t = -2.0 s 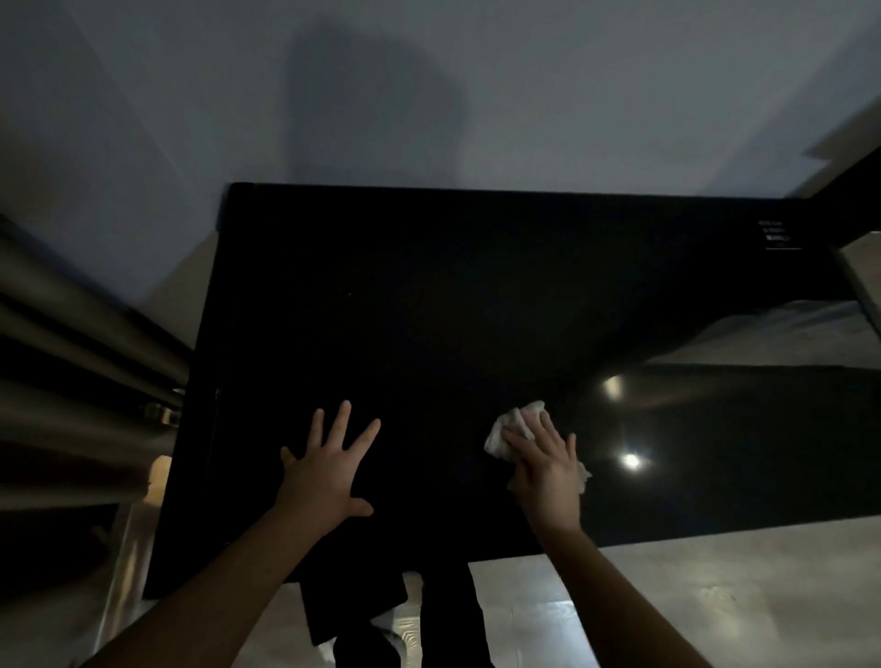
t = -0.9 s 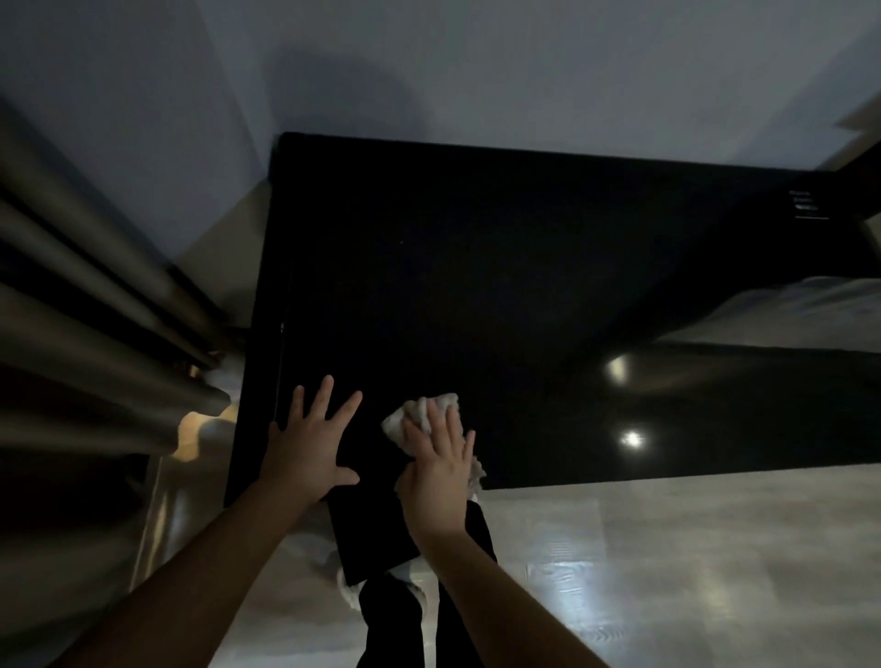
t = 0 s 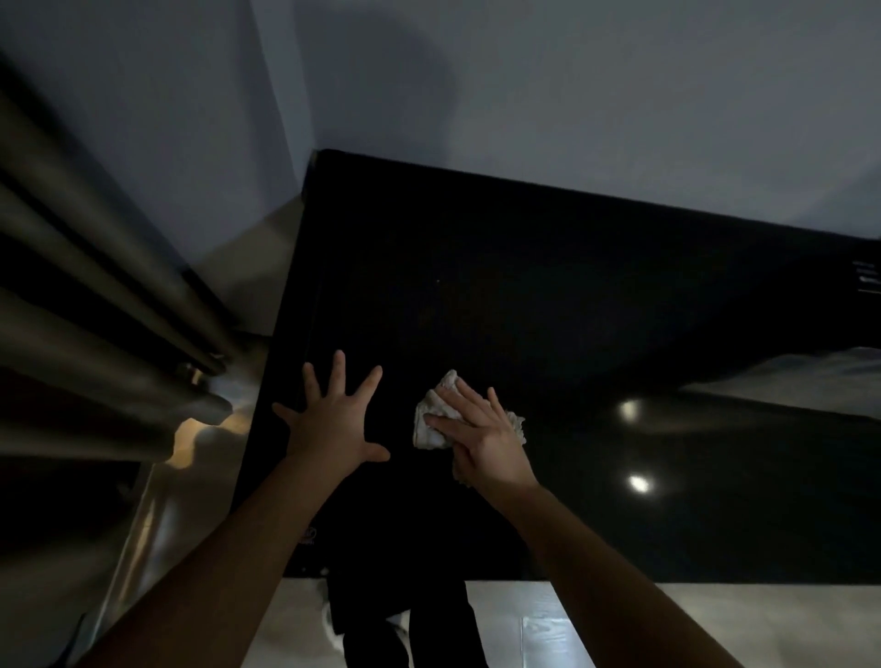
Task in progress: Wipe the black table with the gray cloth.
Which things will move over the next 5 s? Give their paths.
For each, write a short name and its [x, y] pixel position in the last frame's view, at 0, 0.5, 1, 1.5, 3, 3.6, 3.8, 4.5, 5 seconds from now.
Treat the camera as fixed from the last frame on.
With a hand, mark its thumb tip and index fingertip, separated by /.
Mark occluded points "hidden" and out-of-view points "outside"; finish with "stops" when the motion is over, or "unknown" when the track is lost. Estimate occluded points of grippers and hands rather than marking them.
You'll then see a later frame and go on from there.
gray cloth: [453, 415] [462, 283] [465, 203] [466, 176] [424, 255] [439, 262] [417, 275] [444, 315] [460, 340]
left hand: [390, 452]/[379, 362] [414, 334]/[395, 262] [416, 269]/[392, 205] [394, 246]/[376, 188] [359, 311]/[353, 230] [354, 354]/[355, 264] [355, 354]/[354, 264] [427, 331]/[443, 278] [459, 349]/[451, 325]
right hand: [451, 433]/[427, 412] [465, 295]/[441, 281] [466, 218]/[446, 197] [453, 190]/[454, 157] [433, 272]/[406, 260] [437, 275]/[419, 262] [415, 289]/[396, 277] [492, 321]/[488, 283] [493, 329]/[492, 296]

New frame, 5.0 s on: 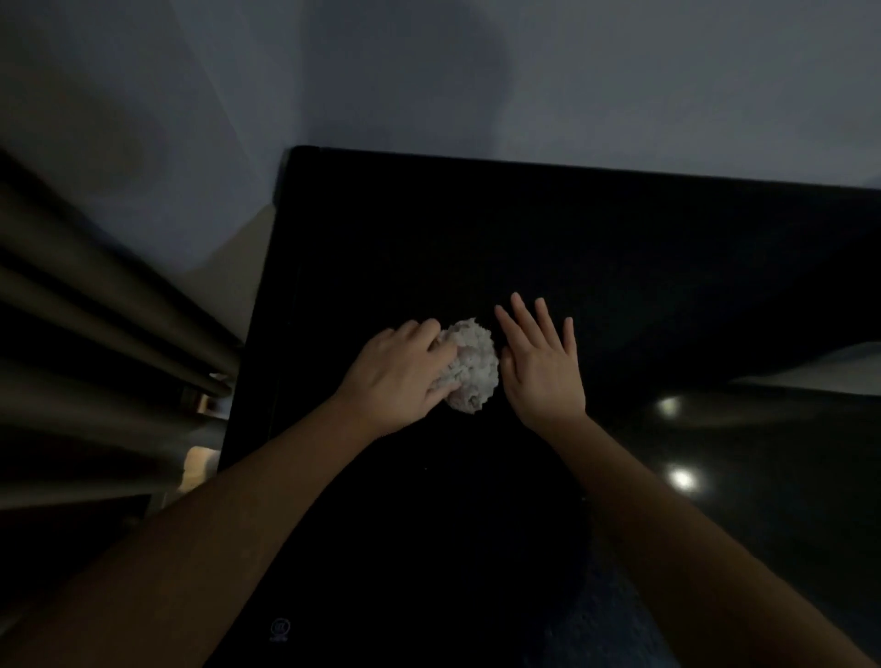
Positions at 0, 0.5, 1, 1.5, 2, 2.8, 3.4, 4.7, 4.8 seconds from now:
gray cloth: [463, 365] [443, 422] [443, 509] [449, 578] [439, 649] [343, 577] [359, 464] [378, 201] [378, 190]
left hand: [460, 377]/[450, 346] [454, 446]/[465, 407] [453, 524]/[474, 503] [447, 600]/[481, 572] [437, 660]/[468, 639] [342, 596]/[367, 550] [359, 478]/[391, 457] [369, 214]/[392, 190] [371, 199]/[392, 176]
right hand: [503, 348]/[500, 305] [508, 408]/[501, 360] [513, 455]/[507, 404] [529, 529]/[525, 473] [529, 551]/[526, 489] [450, 541]/[448, 479] [435, 409]/[443, 358] [431, 228]/[448, 192] [431, 228]/[449, 192]

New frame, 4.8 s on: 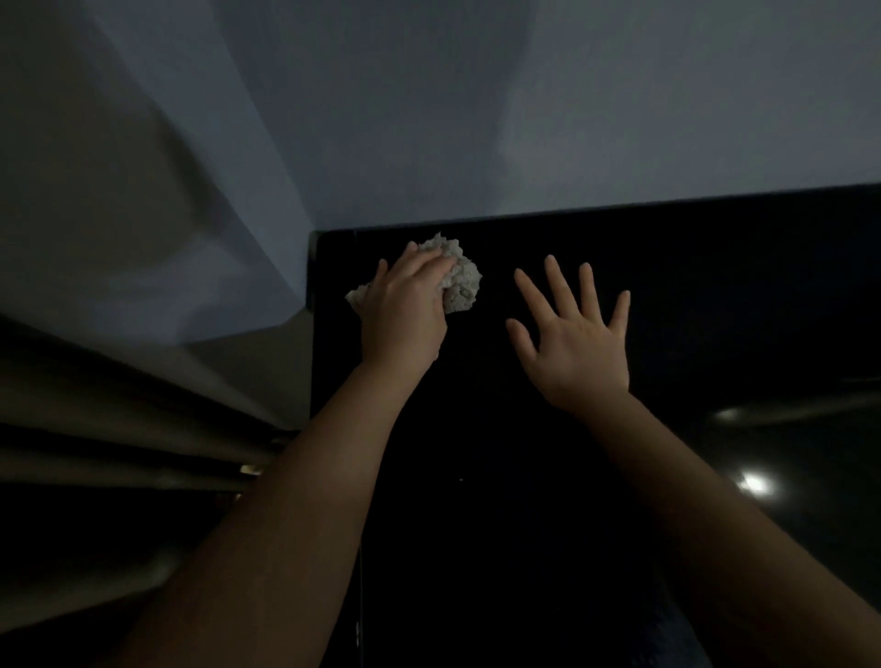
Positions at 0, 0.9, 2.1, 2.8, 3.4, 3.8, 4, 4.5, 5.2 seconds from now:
gray cloth: [434, 277] [449, 240] [441, 390] [357, 247] [344, 330] [336, 405] [332, 440] [323, 545] outside
left hand: [428, 290]/[448, 257] [447, 245]/[456, 219] [441, 401]/[463, 374] [354, 252]/[367, 240] [345, 352]/[351, 305] [338, 434]/[348, 374] [335, 474]/[346, 408] [324, 594]/[349, 510] outside
right hand: [511, 318]/[522, 266] [564, 308]/[576, 253] [527, 403]/[520, 351] [463, 358]/[465, 303] [465, 358]/[467, 304] [462, 364]/[464, 310] [443, 414]/[443, 356] [430, 517]/[430, 444] outside/[435, 653]

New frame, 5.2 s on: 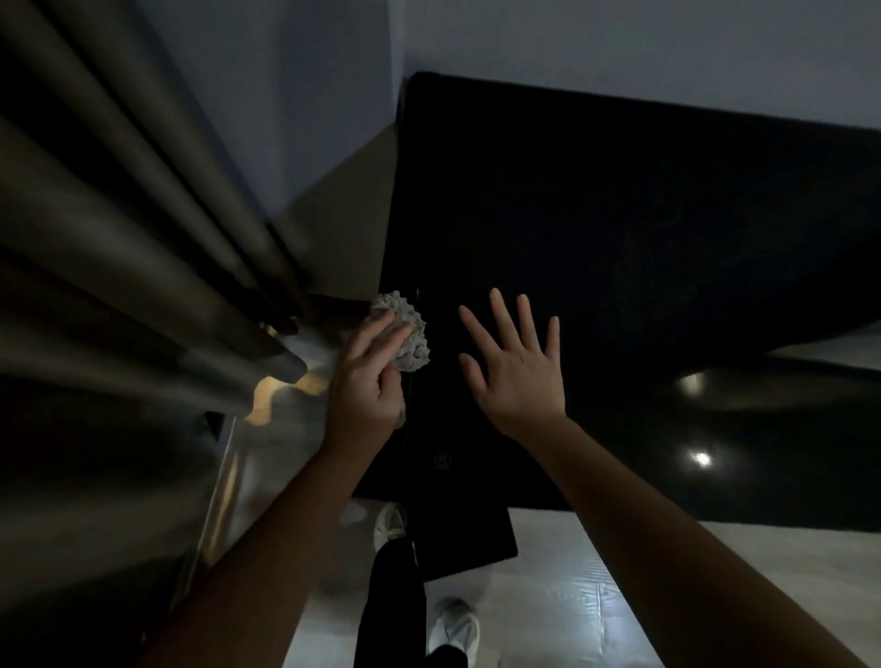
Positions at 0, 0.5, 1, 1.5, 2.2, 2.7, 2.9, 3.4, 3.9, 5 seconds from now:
gray cloth: [396, 339] [388, 437] [406, 522] [432, 436] [563, 427] [592, 520] [674, 481] [477, 499] [502, 586] outside
left hand: [384, 361]/[406, 325] [375, 464]/[402, 423] [373, 535]/[423, 510] [362, 432]/[395, 414] [382, 438]/[368, 381] [386, 447]/[368, 380] [384, 452]/[368, 385] [384, 456]/[368, 387] [446, 530]/[455, 502] outside
right hand: [464, 353]/[467, 305] [482, 441]/[482, 386] [500, 494]/[488, 451] [439, 443]/[432, 402] [545, 476]/[565, 431] [591, 511]/[595, 516] [664, 481]/[686, 449] [466, 519]/[464, 469] [528, 567]/[499, 512] outside

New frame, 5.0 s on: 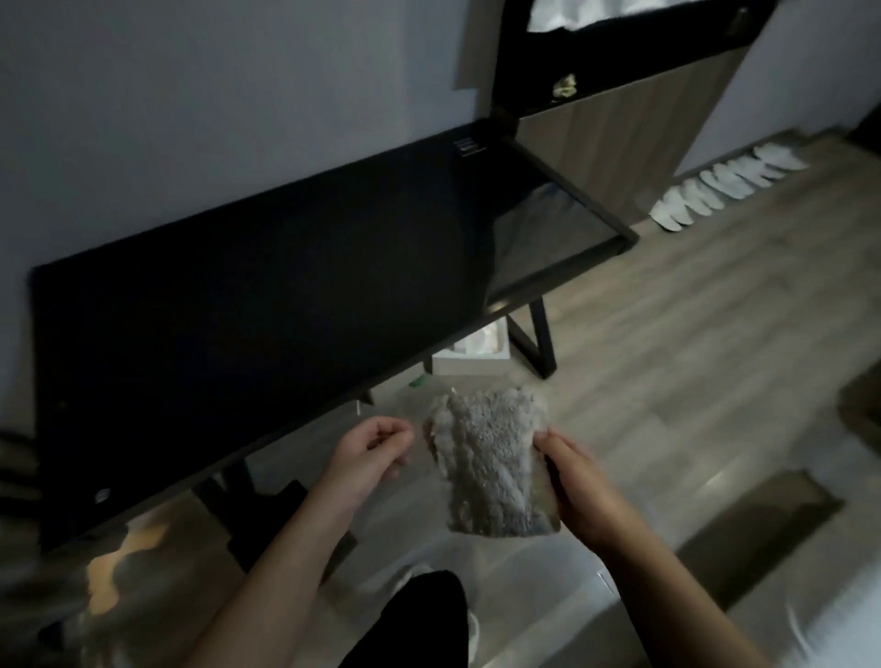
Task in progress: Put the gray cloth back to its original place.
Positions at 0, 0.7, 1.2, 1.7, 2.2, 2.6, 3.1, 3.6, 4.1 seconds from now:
gray cloth: [490, 461] [712, 280] [758, 209] [761, 119] [678, 72] [645, 59] [613, 67] [598, 84] [598, 79]
left hand: [409, 436]/[414, 431] [598, 248]/[604, 245] [661, 190]/[670, 185] [688, 136]/[695, 129] [646, 87]/[648, 84] [640, 62]/[640, 67] [609, 69]/[603, 62] [592, 93]/[585, 99] [590, 87]/[586, 88]
right hand: [532, 435]/[509, 434] [747, 271]/[729, 269] [784, 203]/[774, 204] [777, 110]/[771, 109] [693, 58]/[681, 61] [651, 43]/[639, 49] [624, 67]/[616, 59] [615, 84]/[612, 84] [612, 82]/[613, 82]

